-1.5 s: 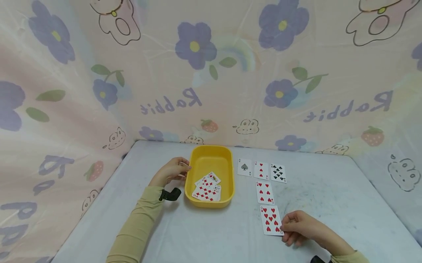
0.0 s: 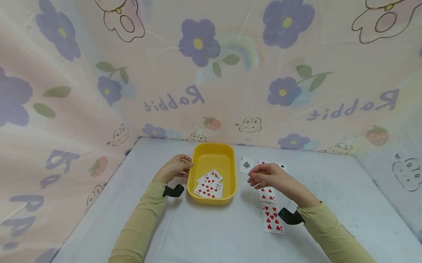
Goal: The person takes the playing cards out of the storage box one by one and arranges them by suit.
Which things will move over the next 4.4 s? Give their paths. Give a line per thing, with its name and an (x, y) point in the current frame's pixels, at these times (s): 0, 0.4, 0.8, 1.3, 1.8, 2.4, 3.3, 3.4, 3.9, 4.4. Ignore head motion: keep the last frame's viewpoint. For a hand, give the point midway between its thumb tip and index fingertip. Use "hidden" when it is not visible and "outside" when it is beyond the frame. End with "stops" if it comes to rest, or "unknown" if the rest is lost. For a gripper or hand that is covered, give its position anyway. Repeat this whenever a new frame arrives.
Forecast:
nine of diamonds card: (210, 187) (210, 187) (210, 187) (210, 187) (207, 186) (214, 167) (267, 158) (271, 159) (290, 160) (300, 171)
right hand: (252, 178) (215, 164) (206, 165) (207, 170) (207, 175) (224, 162) (278, 168) (281, 170) (301, 170) (310, 178)

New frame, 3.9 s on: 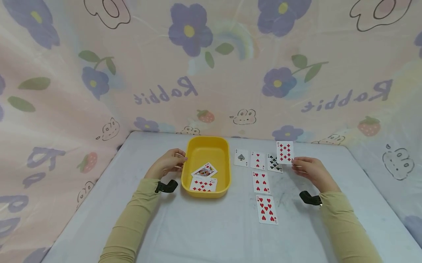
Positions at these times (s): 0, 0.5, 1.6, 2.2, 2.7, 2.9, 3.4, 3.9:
nine of diamonds card: (285, 152) (294, 163) stops
right hand: (295, 161) (304, 169) (306, 171) (253, 146) (206, 162) (202, 167) (202, 178) (206, 177)

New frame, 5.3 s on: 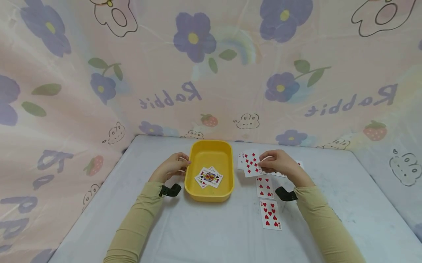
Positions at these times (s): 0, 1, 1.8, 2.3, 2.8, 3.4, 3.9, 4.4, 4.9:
ten of diamonds card: (251, 164) (301, 189) (304, 193) stops
right hand: (261, 164) (312, 192) (315, 195) (312, 185) (257, 155) (213, 159) (206, 168) (207, 172) (208, 177)

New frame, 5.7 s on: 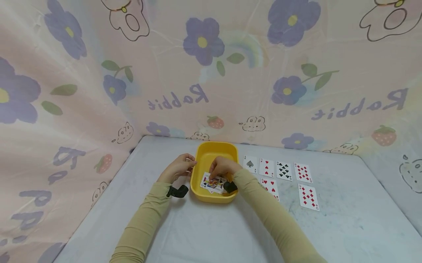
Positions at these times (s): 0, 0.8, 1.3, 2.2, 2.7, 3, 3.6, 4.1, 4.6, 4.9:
king of spades card: (213, 183) (215, 167) (237, 161) (250, 185) (250, 186) (250, 187) (250, 187) (250, 187) hidden hidden
right hand: (212, 178) (217, 160) (245, 156) (258, 182) (260, 183) (262, 180) (236, 162) (217, 163) (212, 169) (209, 172)

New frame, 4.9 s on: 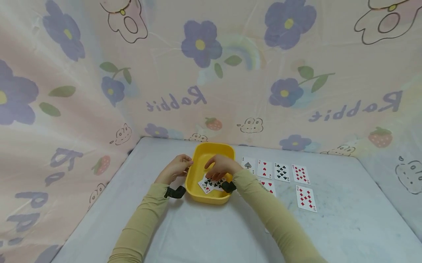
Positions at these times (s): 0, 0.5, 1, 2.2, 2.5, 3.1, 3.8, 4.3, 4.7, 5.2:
ten of clubs card: (214, 183) (213, 184) (212, 186) (212, 191) (213, 191) (212, 193) (211, 190) (208, 178) (217, 168) (253, 172)
right hand: (207, 174) (208, 177) (209, 181) (211, 182) (207, 181) (209, 184) (210, 186) (211, 173) (224, 165) (264, 170)

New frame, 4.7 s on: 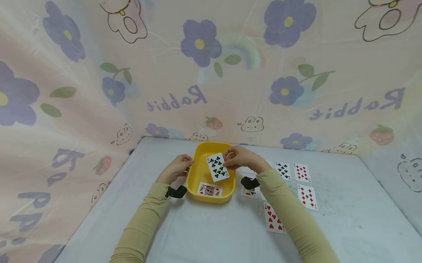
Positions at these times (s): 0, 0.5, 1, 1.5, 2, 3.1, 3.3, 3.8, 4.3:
ten of clubs card: (218, 167) (254, 171) (282, 185) (288, 192) stops
right hand: (225, 164) (265, 169) (292, 186) (298, 194) (299, 194) (297, 197) (296, 195) (255, 165) (210, 173)

